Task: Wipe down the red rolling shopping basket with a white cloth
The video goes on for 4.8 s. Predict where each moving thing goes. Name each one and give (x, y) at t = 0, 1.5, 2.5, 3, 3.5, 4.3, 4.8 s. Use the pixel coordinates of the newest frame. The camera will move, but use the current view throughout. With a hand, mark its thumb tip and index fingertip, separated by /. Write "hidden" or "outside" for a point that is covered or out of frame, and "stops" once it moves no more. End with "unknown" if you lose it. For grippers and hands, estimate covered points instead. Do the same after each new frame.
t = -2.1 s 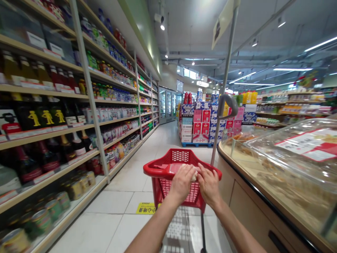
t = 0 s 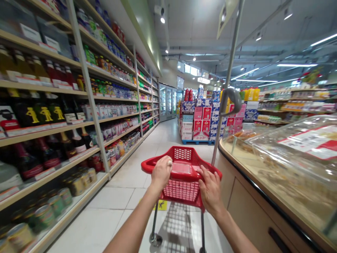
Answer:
red rolling shopping basket: (182, 176) (181, 175) (180, 176) (183, 177) (171, 181) (172, 190) (176, 194)
white cloth: (170, 164) (170, 163) (185, 171) (183, 178) (193, 190) (192, 191) (175, 197)
left hand: (177, 166)/(181, 162) (177, 166)/(181, 162) (180, 171)/(184, 165) (179, 179)/(183, 171) (188, 191)/(194, 182) (186, 191)/(191, 183) (165, 199)/(171, 191)
right hand: (201, 180)/(200, 168) (200, 180)/(199, 167) (200, 179)/(199, 167) (213, 172)/(209, 165) (201, 180)/(194, 176) (217, 185)/(214, 182) (200, 192)/(196, 187)

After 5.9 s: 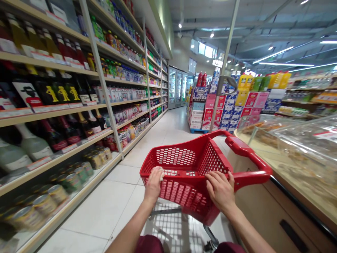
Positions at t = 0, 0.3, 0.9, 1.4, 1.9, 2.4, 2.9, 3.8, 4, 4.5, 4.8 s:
red rolling shopping basket: (187, 177) (187, 176) (188, 173) (188, 173) (189, 172) (189, 172) (187, 169) stops
white cloth: (162, 176) (151, 174) (183, 174) (163, 174) (156, 174) (183, 175) (233, 162) (225, 193) (243, 167) (215, 187) (211, 173)
left hand: (158, 178)/(163, 171) (156, 176)/(160, 169) (173, 177)/(179, 170) (163, 175)/(168, 167) (159, 176)/(163, 167) (176, 178)/(181, 170) (179, 182)/(182, 166) (174, 183)/(179, 168) (174, 184)/(179, 169) (171, 184)/(177, 169) (172, 185)/(177, 170)
right hand: (210, 180)/(206, 175) (213, 180)/(209, 174) (213, 178)/(208, 171) (213, 179)/(209, 172) (213, 180)/(209, 173) (211, 181)/(207, 173) (231, 167)/(233, 155) (230, 192)/(224, 185) (244, 181)/(240, 170) (220, 191)/(214, 184) (214, 186)/(210, 177)

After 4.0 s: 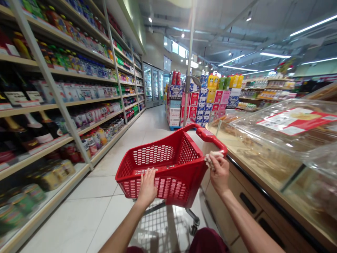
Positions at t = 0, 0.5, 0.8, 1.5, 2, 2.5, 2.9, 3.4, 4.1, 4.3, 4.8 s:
white cloth: (212, 157) (190, 180) (186, 168) (146, 193) (130, 185) (158, 198) (170, 195) (180, 179) (193, 182) (212, 155) (204, 167)
left hand: (151, 187)/(156, 170) (148, 188)/(154, 171) (148, 189)/(154, 172) (126, 190)/(137, 174) (120, 193)/(130, 171) (139, 191)/(149, 177) (149, 189)/(157, 174) (159, 184)/(166, 169) (164, 181)/(171, 168) (163, 183)/(170, 168) (163, 186)/(170, 168)
right hand: (213, 170)/(209, 161) (195, 183)/(189, 178) (190, 180)/(185, 173) (150, 197)/(145, 192) (131, 197)/(128, 192) (160, 195)/(155, 191) (172, 190)/(167, 185) (182, 184)/(178, 178) (197, 179)/(193, 174) (209, 166)/(209, 159) (208, 163)/(205, 158)

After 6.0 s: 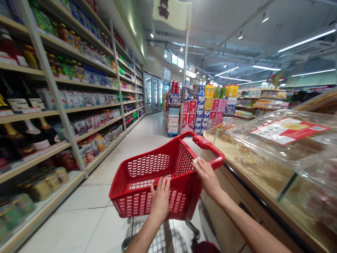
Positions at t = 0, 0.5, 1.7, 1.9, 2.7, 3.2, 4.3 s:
red rolling shopping basket: (160, 177) (161, 177) (162, 179) (163, 177) (163, 179) (163, 179) (167, 177)
white cloth: (196, 162) (208, 157) (209, 160) (209, 158) (214, 158) (189, 169) (188, 168)
left hand: (162, 197)/(169, 179) (162, 198)/(170, 179) (164, 199)/(172, 180) (164, 199)/(172, 180) (167, 198)/(173, 181) (167, 200)/(172, 181) (154, 204)/(160, 183)
right hand: (208, 166)/(200, 160) (212, 165)/(205, 157) (212, 170)/(204, 162) (214, 170)/(205, 161) (214, 171)/(206, 162) (202, 177)/(192, 169) (198, 177)/(188, 168)

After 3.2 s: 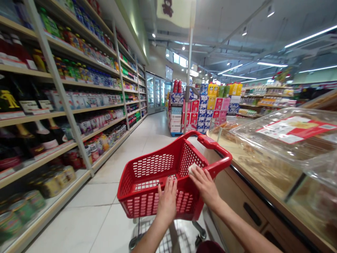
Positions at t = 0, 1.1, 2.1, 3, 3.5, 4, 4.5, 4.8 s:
red rolling shopping basket: (166, 178) (171, 176) (173, 172) (174, 172) (180, 173) (185, 172) (185, 171) (184, 169)
white cloth: (192, 169) (191, 167) (174, 175) (182, 172) (185, 186) (180, 188) (183, 197) (184, 196)
left hand: (170, 199)/(176, 180) (158, 203)/(163, 182) (152, 207)/(156, 187) (156, 215)/(160, 193) (156, 207)/(161, 189) (161, 206)/(168, 189) (170, 203)/(176, 190) (165, 201)/(172, 189)
right hand: (206, 176)/(195, 169) (201, 176)/(191, 168) (185, 182)/(174, 175) (184, 185)/(175, 176) (189, 198)/(181, 189) (185, 202)/(178, 190) (185, 214)/(177, 206) (188, 215)/(180, 207)

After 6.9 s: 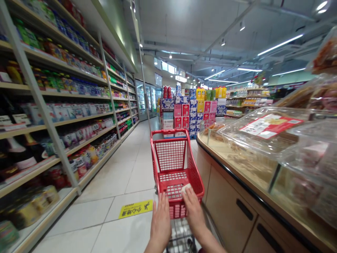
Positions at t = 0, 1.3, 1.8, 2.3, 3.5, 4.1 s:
white cloth: (186, 188) (188, 189) (166, 191) (166, 194) (174, 195) (174, 196)
left hand: (161, 215)/(167, 197) (185, 203)/(187, 190) (183, 204)/(183, 194) (164, 204)/(170, 195) (172, 199)/(176, 192) (170, 200)/(174, 193)
right hand: (189, 201)/(182, 191) (189, 207)/(187, 188) (190, 206)/(186, 196) (198, 211)/(192, 192) (197, 204)/(184, 195) (187, 199)/(180, 189)

